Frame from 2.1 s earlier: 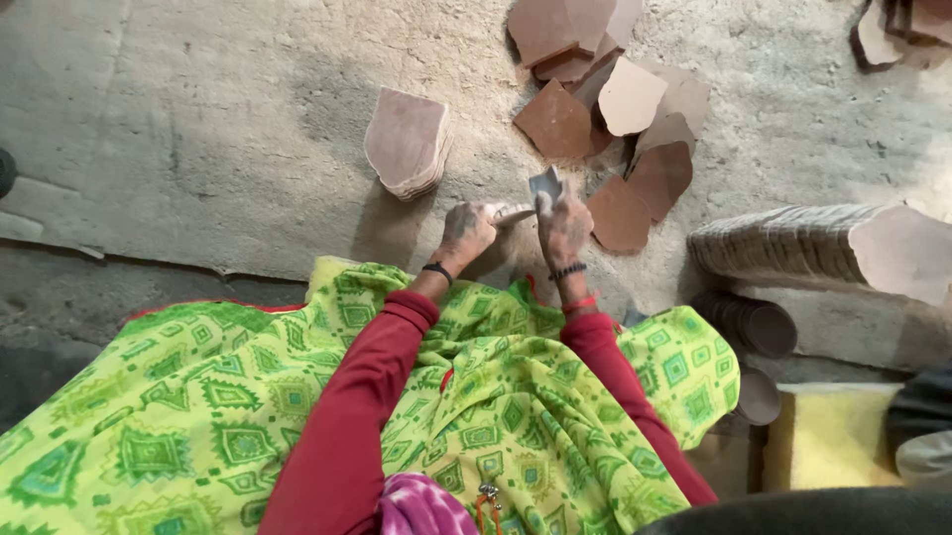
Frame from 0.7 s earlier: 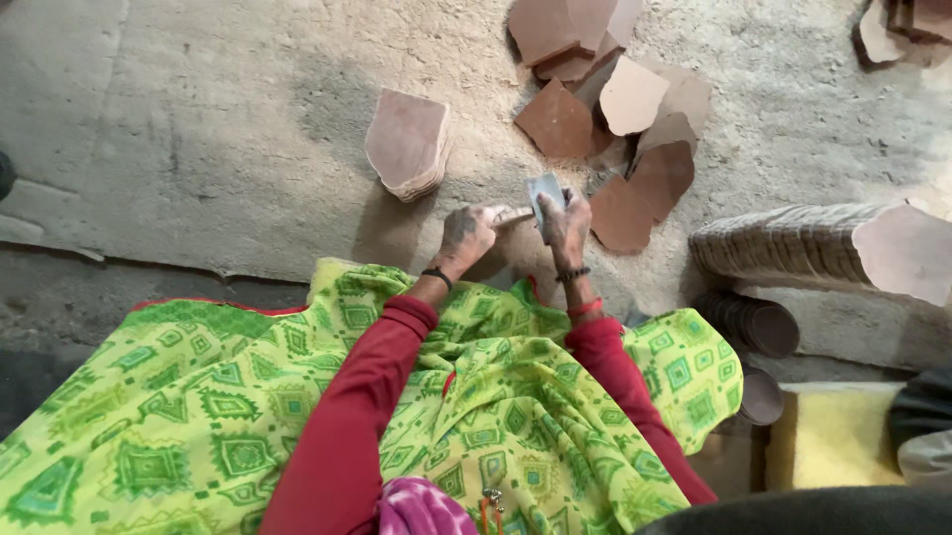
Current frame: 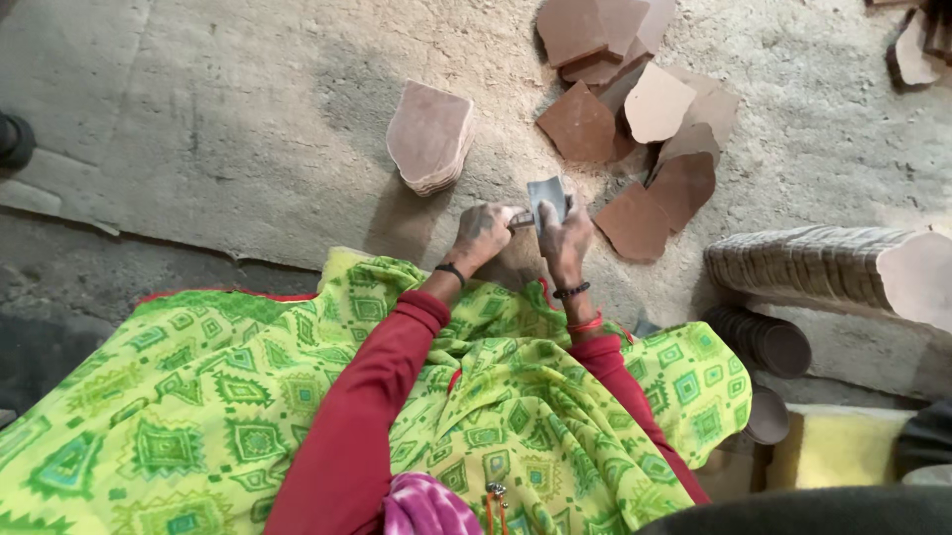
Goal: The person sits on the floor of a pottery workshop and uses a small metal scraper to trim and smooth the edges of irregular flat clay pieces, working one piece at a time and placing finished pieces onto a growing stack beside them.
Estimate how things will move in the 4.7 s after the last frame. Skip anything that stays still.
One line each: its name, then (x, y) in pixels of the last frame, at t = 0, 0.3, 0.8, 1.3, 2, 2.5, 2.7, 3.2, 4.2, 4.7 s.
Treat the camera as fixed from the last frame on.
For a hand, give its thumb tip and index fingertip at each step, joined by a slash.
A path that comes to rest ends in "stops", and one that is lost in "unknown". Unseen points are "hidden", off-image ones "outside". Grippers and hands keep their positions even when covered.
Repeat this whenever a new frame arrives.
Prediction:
small metal scraper: (547, 199) (565, 196) (552, 196) (574, 199) (557, 197) (555, 192) (564, 197) (564, 197) (566, 200) (563, 184)
right hand: (547, 199)/(563, 196) (561, 201)/(573, 202) (547, 203)/(569, 192) (568, 201)/(582, 203) (559, 201)/(581, 200) (553, 201)/(579, 196) (553, 196)/(564, 205) (563, 200)/(577, 197) (567, 202)/(585, 193) (559, 186)/(575, 183)

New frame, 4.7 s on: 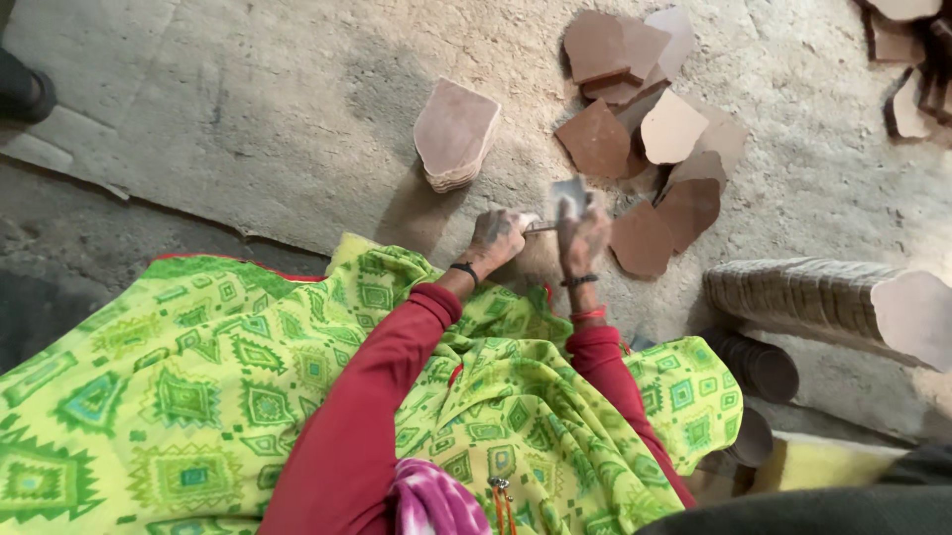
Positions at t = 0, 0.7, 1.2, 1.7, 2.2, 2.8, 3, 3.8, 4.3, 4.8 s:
small metal scraper: (568, 199) (552, 207) (563, 213) (547, 196) (570, 213) (593, 223) (573, 207) (551, 213) (576, 212) (554, 207)
left hand: (521, 222)/(536, 218) (523, 221)/(530, 219) (532, 222)/(533, 220) (530, 225)/(531, 226) (533, 219)/(535, 219) (528, 220)/(529, 223) (521, 223)/(523, 224) (523, 227)/(519, 226) (521, 222)/(519, 225) (523, 234)/(519, 235)
right hand: (565, 200)/(580, 199) (553, 209)/(562, 210) (563, 215)/(581, 214) (542, 205)/(556, 198) (571, 218)/(593, 218) (591, 208)/(597, 207) (573, 216)/(581, 218) (552, 210)/(560, 208) (575, 210)/(590, 212) (552, 212)/(570, 207)

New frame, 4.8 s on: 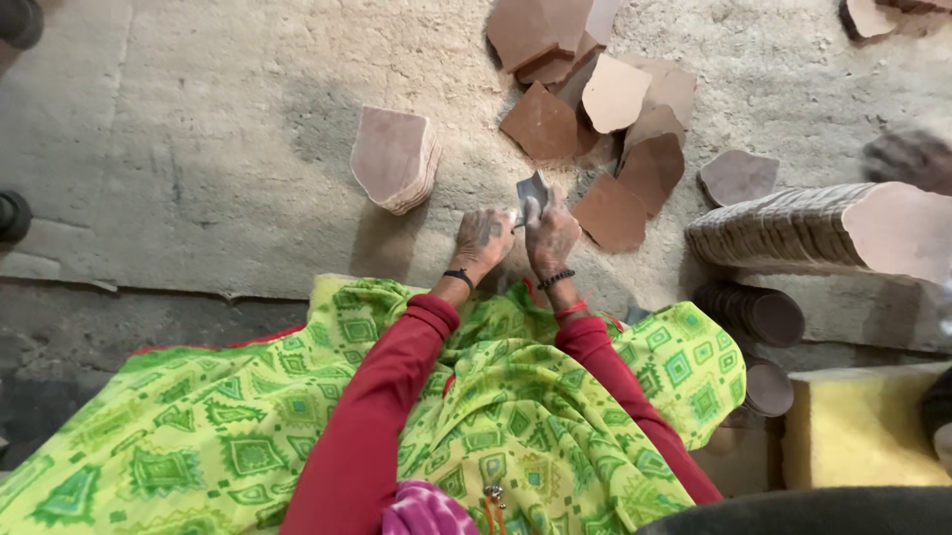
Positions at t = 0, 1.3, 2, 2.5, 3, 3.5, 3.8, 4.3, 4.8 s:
left hand: (508, 227)/(505, 229) (509, 213)/(509, 216) (513, 209)/(515, 207) (516, 213)/(516, 213) (511, 222)/(514, 222) (507, 223)/(506, 226) (511, 221)/(511, 221) stops
right hand: (530, 199)/(547, 190) (533, 189)/(546, 193) (540, 194)/(555, 186) (538, 191)/(553, 186) (528, 190)/(527, 199) (516, 192)/(526, 202) (519, 190)/(530, 195) (524, 186)/(526, 198) (529, 181)/(533, 187)

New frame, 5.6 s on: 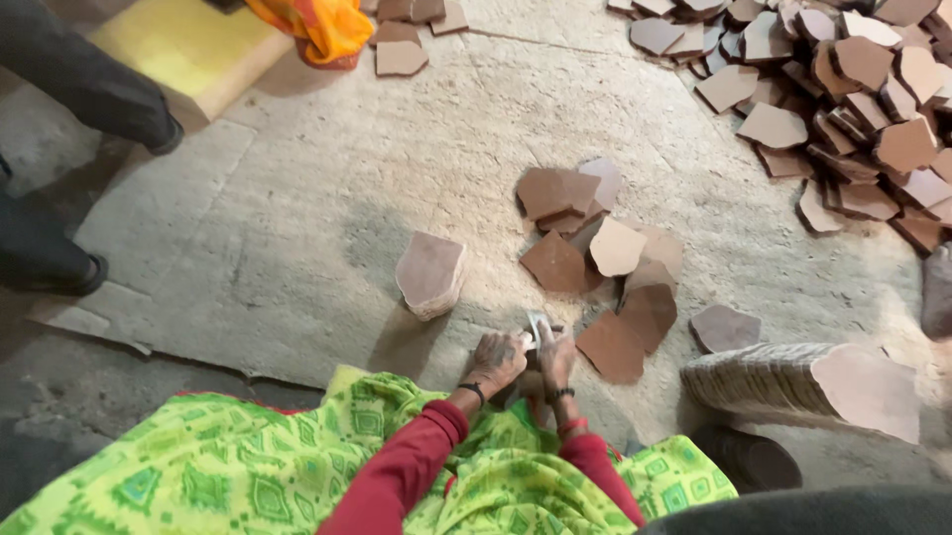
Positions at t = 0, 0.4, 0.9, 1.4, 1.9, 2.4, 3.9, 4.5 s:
small metal scraper: (540, 328) (534, 341) (529, 322) (527, 321) (526, 321) (534, 322) (504, 323) (515, 330)
flat brown clay piece: (527, 342) (519, 351) (496, 346) (509, 344) (499, 355) (523, 359) (487, 355) (491, 349)
left hand: (523, 347)/(522, 349) (513, 360)/(513, 361) (512, 351)/(507, 340) (518, 347)/(520, 342) (516, 353)/(512, 356) (525, 363)/(533, 361) (495, 363)/(499, 345) (504, 351)/(501, 347)
right hand: (539, 321)/(546, 328) (535, 332)/(544, 341) (533, 318)/(532, 328) (521, 322)/(524, 319) (510, 324)/(531, 317) (524, 330)/(525, 357) (507, 317)/(495, 342) (503, 336)/(525, 337)

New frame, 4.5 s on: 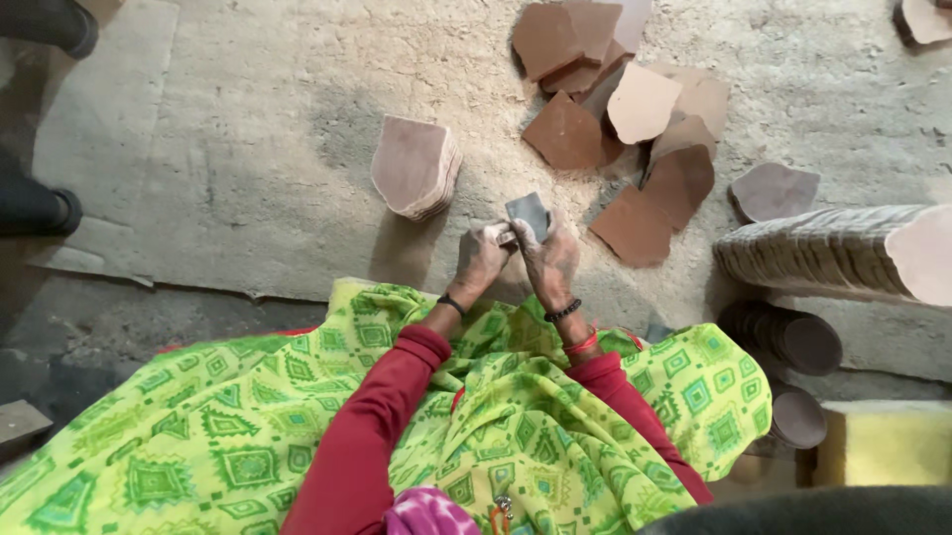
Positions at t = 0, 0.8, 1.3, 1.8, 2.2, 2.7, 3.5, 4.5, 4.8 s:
small metal scraper: (528, 214) (521, 190) (527, 211) (531, 211) (537, 208) (529, 205) (534, 213) (546, 202) (540, 209)
flat brown clay piece: (504, 236) (506, 233) (504, 239) (509, 235) (513, 234) (512, 234) (516, 231) (530, 232) (526, 230)
left hand: (518, 237)/(515, 233) (516, 240)/(520, 230) (513, 238)/(515, 233) (517, 239)/(520, 233) (520, 233)/(521, 231) (520, 238)/(521, 234) (522, 232)/(523, 230) (536, 235)/(538, 229) (530, 228)/(535, 226)
right hand: (515, 222)/(540, 220) (515, 198)/(540, 189) (517, 216)/(546, 203) (522, 216)/(551, 202) (532, 211)/(551, 204) (527, 208)/(552, 198) (528, 217)/(551, 202) (541, 201)/(556, 200) (535, 220)/(557, 208)

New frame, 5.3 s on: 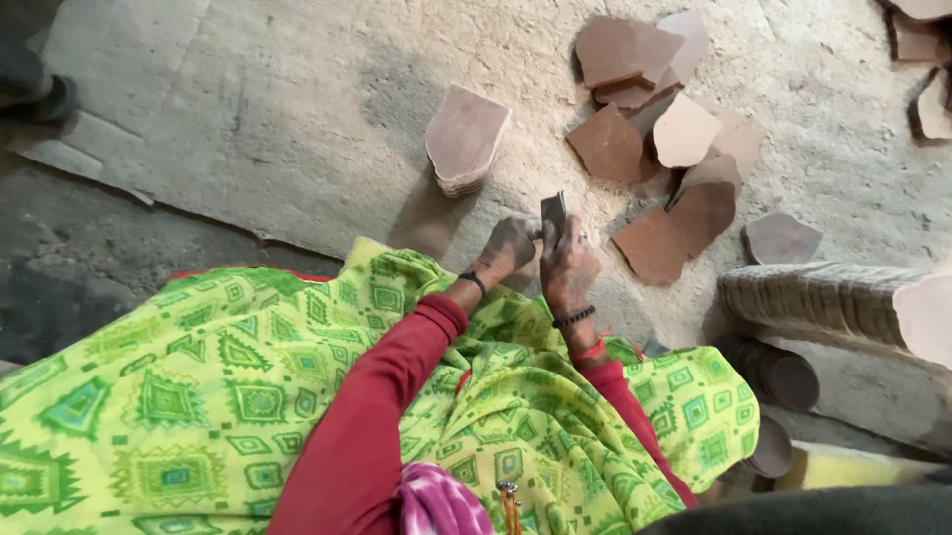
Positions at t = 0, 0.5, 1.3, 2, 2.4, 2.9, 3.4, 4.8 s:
small metal scraper: (553, 215) (574, 218) (559, 198) (558, 194) (591, 208) (561, 207) (578, 208) (578, 201)
flat brown clay piece: (534, 233) (544, 227) (538, 221) (538, 217) (553, 223) (549, 232) (557, 237) (556, 224)
left hand: (539, 230)/(544, 230) (549, 221)/(546, 217) (540, 223)/(545, 219) (536, 224)/(542, 223) (546, 223)/(547, 222) (555, 230)/(552, 230) (564, 237)/(562, 234) (550, 231)/(557, 229)
right hand: (549, 217)/(569, 209) (576, 220)/(594, 218) (558, 213)/(579, 199) (553, 201)/(568, 199) (591, 211)/(597, 210) (559, 209)/(578, 201) (580, 211)/(590, 210) (580, 204)/(592, 197)

